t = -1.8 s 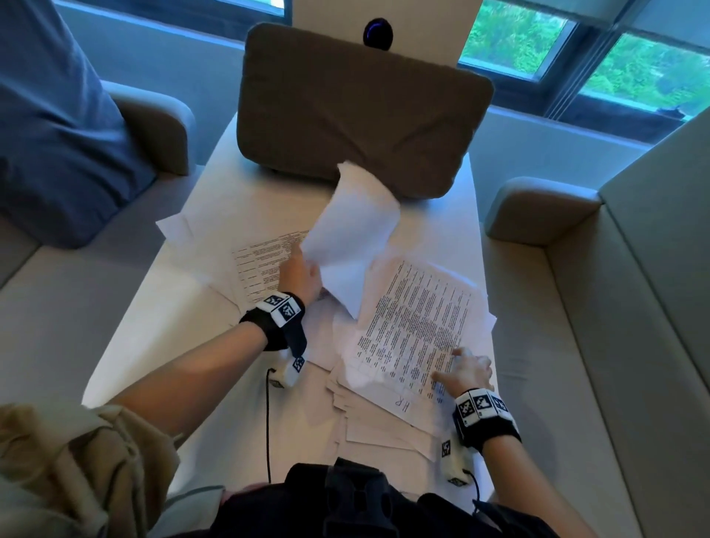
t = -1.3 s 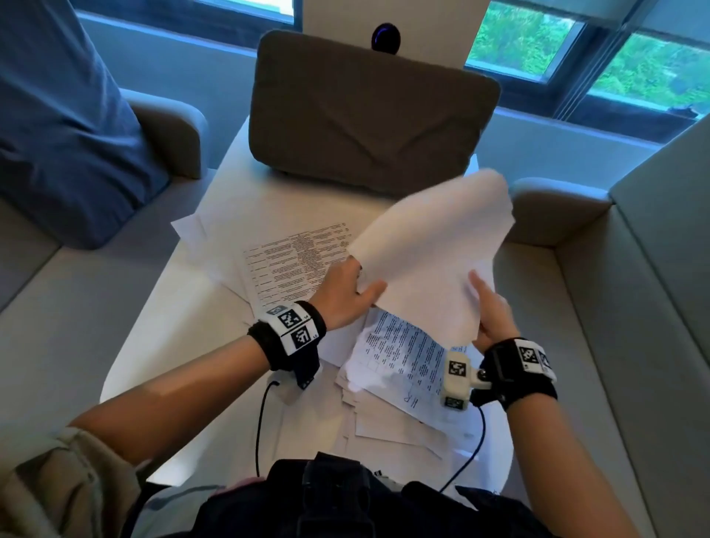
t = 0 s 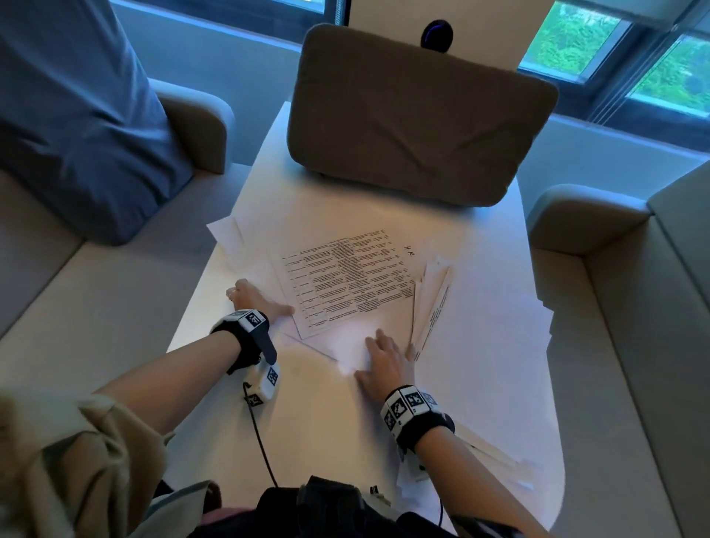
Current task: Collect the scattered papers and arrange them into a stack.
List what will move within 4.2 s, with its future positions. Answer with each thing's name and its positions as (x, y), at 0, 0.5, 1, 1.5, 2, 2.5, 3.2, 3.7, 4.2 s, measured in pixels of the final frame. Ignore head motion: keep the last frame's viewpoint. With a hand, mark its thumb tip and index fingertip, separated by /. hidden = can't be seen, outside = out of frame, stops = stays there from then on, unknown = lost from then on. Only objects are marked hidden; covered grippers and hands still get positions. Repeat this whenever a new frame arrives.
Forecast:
blank white sheet: (349, 338) (340, 323) (334, 317) (324, 287) (315, 298) (401, 288) (470, 350) (494, 345) (494, 345)
blank white sheet: hidden hidden hidden hidden hidden hidden (350, 330) (359, 329) (366, 295)
left hand: (295, 310)/(252, 291) (289, 299)/(267, 292) (298, 300)/(304, 277) (289, 266)/(297, 249) (282, 243)/(288, 233) (314, 278)/(323, 248) (317, 331)/(297, 302) (333, 332)/(297, 312) (340, 277)/(341, 271)
right hand: (359, 368)/(369, 337) (365, 343)/(358, 343) (347, 345)/(370, 313) (341, 372)/(370, 334) (351, 334)/(350, 333) (476, 278)/(485, 249) (502, 378)/(531, 366) (440, 384)/(470, 347) (361, 356)/(380, 308)

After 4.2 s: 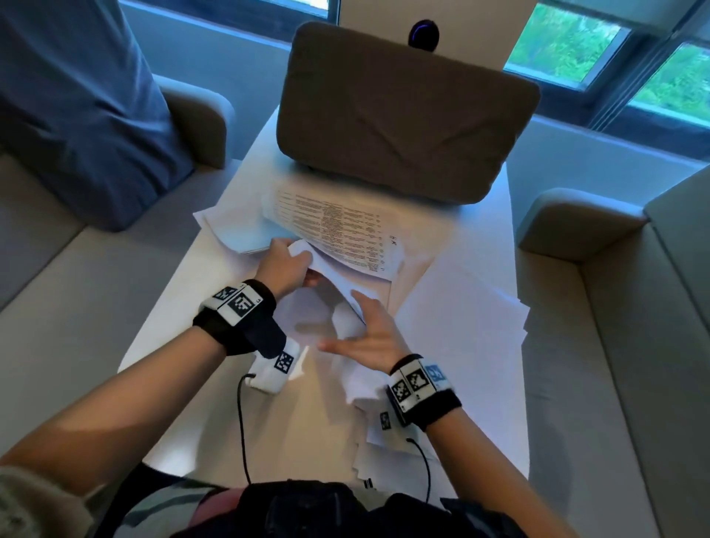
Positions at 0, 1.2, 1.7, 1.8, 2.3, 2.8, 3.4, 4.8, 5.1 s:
printed sheet marked H.R.: (333, 230) (333, 230) (333, 230) (333, 230) (333, 230) (334, 217) (371, 187) (416, 262) (395, 257)
blank white sheet: (333, 277) (427, 305) (431, 320) (431, 329) stops
left hand: (307, 258)/(310, 253) (305, 282)/(305, 294) (302, 263)/(300, 258) (299, 256)/(301, 252) (306, 238)/(261, 240) (286, 236)/(268, 229) (325, 163)/(327, 156) (256, 231)/(251, 236) (251, 171)/(249, 171)
right hand: (320, 334)/(348, 291) (453, 374)/(426, 354) (431, 385)/(434, 362) (415, 396)/(427, 363) (418, 385)/(439, 351) (419, 385)/(439, 350) (423, 304)/(468, 270) (445, 296)/(445, 297) (446, 273)/(443, 280)

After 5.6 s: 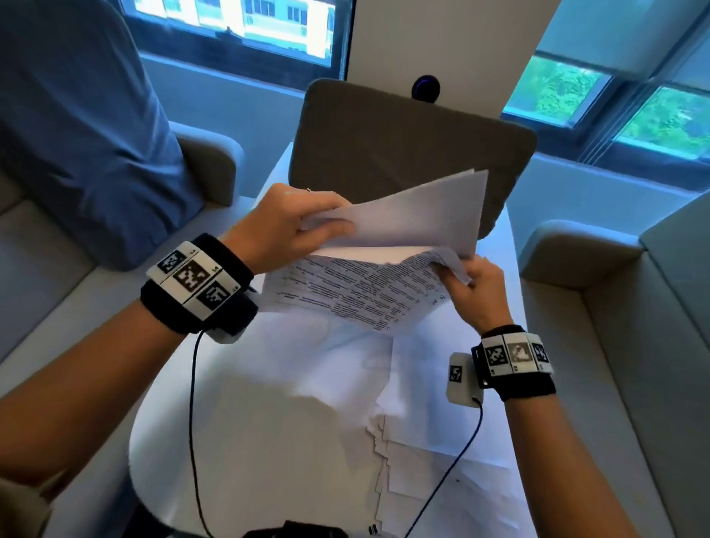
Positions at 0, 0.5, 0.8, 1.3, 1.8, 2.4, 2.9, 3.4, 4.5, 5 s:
printed sheet marked H.R.: (361, 286) (467, 343) (474, 378) (470, 380) (470, 376) (470, 376) (470, 376) hidden hidden hidden
blank white sheet: hidden (384, 438) (384, 438) (384, 438) (384, 438) (390, 426) (461, 305) (456, 361) (506, 423) (506, 423)
bunch of blank white sheets: hidden hidden hidden hidden hidden hidden hidden (350, 329) (344, 338) (398, 306)
left hand: (350, 221)/(349, 210) (365, 291)/(371, 287) (354, 369)/(355, 350) (373, 374)/(350, 337) (371, 320)/(363, 316) (375, 370)/(361, 352) (391, 258)/(382, 254) (339, 338)/(333, 327) (348, 361)/(310, 372) (376, 337)/(371, 345)
right hand: (431, 265)/(431, 263) (510, 354)/(533, 340) (511, 397)/(533, 387) (465, 418)/(476, 386) (462, 416)/(476, 385) (461, 427)/(470, 389) (444, 351)/(449, 347) (490, 362)/(493, 354) (468, 403)/(514, 399) (471, 406)/(514, 400)

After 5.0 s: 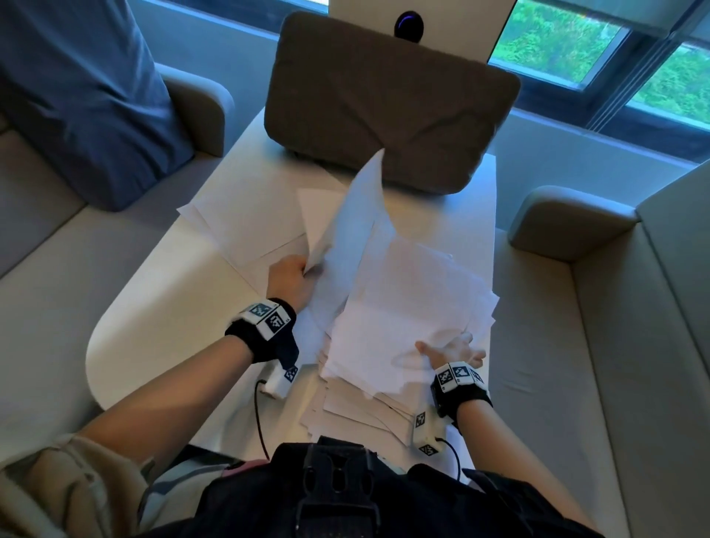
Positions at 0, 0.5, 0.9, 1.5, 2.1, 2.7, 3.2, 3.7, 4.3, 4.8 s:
bunch of blank white sheets: (346, 238) (376, 197) (409, 247) (416, 315) (378, 364) hidden hidden hidden hidden hidden
blank white sheet: hidden (327, 100) (383, 171) (327, 182) (430, 215) (392, 306) (380, 279) (380, 279) (380, 279) hidden
few blank white sheets: hidden hidden hidden hidden hidden (308, 263) (308, 263) (307, 248) (290, 270) (374, 302)
blank white sheet: (250, 220) (250, 220) (250, 220) (250, 220) (250, 220) (250, 220) (250, 220) (250, 220) (250, 220) (162, 263)
left hand: (320, 265)/(317, 275) (343, 175)/(330, 181) (353, 236)/(341, 195) (337, 223)/(351, 192) (351, 212)/(359, 186) (269, 299)/(253, 275) (291, 308)/(284, 282) (283, 273)/(286, 277) (310, 307)/(318, 306) (210, 301)/(183, 278)
right hand: (418, 345)/(462, 344) (402, 265)/(410, 267) (430, 274)/(436, 272) (462, 331)/(458, 329) (432, 272)/(436, 270) (421, 341)/(452, 322) (406, 347)/(437, 327) (410, 333)/(425, 319) (348, 292)/(346, 281) (456, 310)/(453, 300)

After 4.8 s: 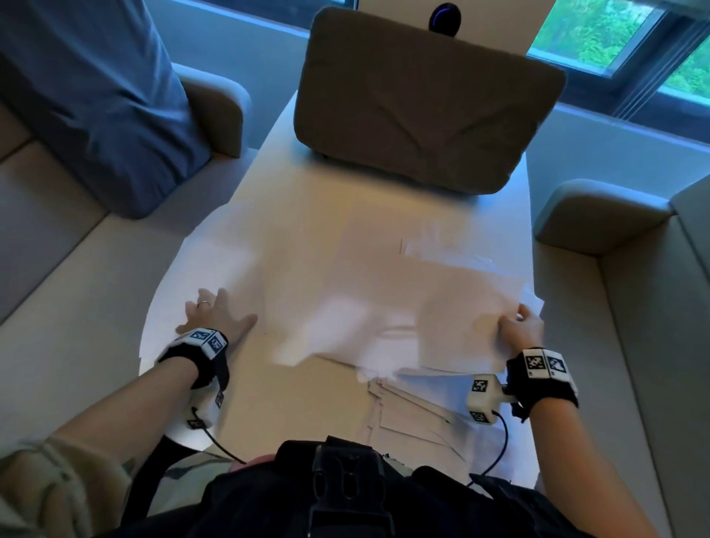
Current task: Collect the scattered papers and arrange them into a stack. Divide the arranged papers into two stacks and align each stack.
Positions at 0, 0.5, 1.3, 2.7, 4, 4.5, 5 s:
few blank white sheets: (416, 311) (461, 312) (466, 306) hidden hidden hidden hidden
blank white sheet: (211, 283) (267, 296) (283, 224) (433, 347) hidden hidden hidden
stack of white paper: hidden hidden hidden hidden (419, 294) (398, 308) (388, 310)
loose pile of white paper: (438, 383) (438, 383) (438, 383) (438, 383) (438, 383) (399, 376) (385, 385)
left hand: (255, 316)/(225, 293) (274, 324)/(227, 297) (277, 236)/(263, 226) (357, 299)/(316, 278) (373, 298)/(356, 271) (351, 332)/(325, 309) (345, 342)/(323, 311)
right hand: (507, 321)/(502, 309) (499, 358)/(500, 358) (495, 360)/(524, 354) (480, 361)/(504, 346) (485, 348)/(502, 332) (462, 344)/(469, 354) (440, 340)/(460, 331)

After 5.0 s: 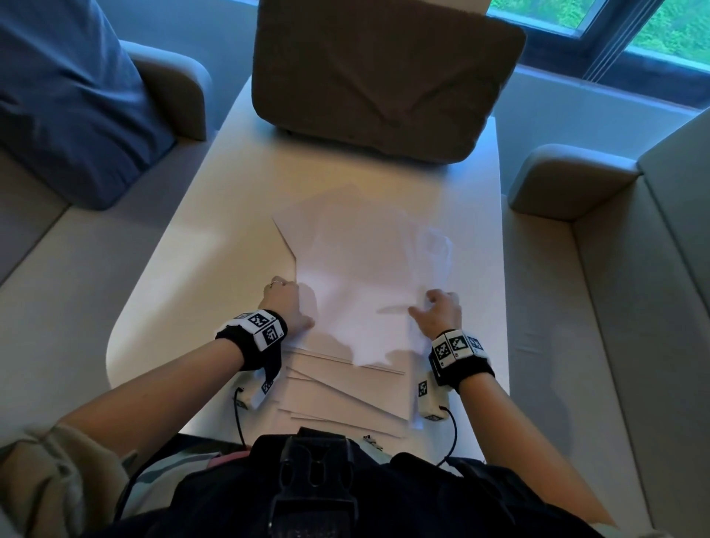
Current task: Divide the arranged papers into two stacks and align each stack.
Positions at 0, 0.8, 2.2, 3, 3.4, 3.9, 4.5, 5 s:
stack of white paper: (357, 283) (342, 274) (366, 221) (353, 204) (255, 257) (233, 289) (221, 281) (221, 281)
loose pile of white paper: (355, 355) (351, 344) (351, 344) (351, 344) (351, 344) (351, 344) (361, 300) (358, 308)
left hand: (315, 317)/(292, 289) (324, 342)/(325, 315) (326, 170)/(274, 104) (293, 204)/(283, 183) (190, 233)/(191, 223) (170, 269)/(170, 249) (241, 290)/(252, 282) (313, 280)/(291, 262)
right hand: (410, 308)/(429, 299) (359, 292)/(391, 284) (408, 209)/(449, 180) (377, 207)/(386, 198) (325, 251)/(330, 248) (336, 304)/(365, 273) (394, 316)/(441, 311) (425, 292)/(426, 293)

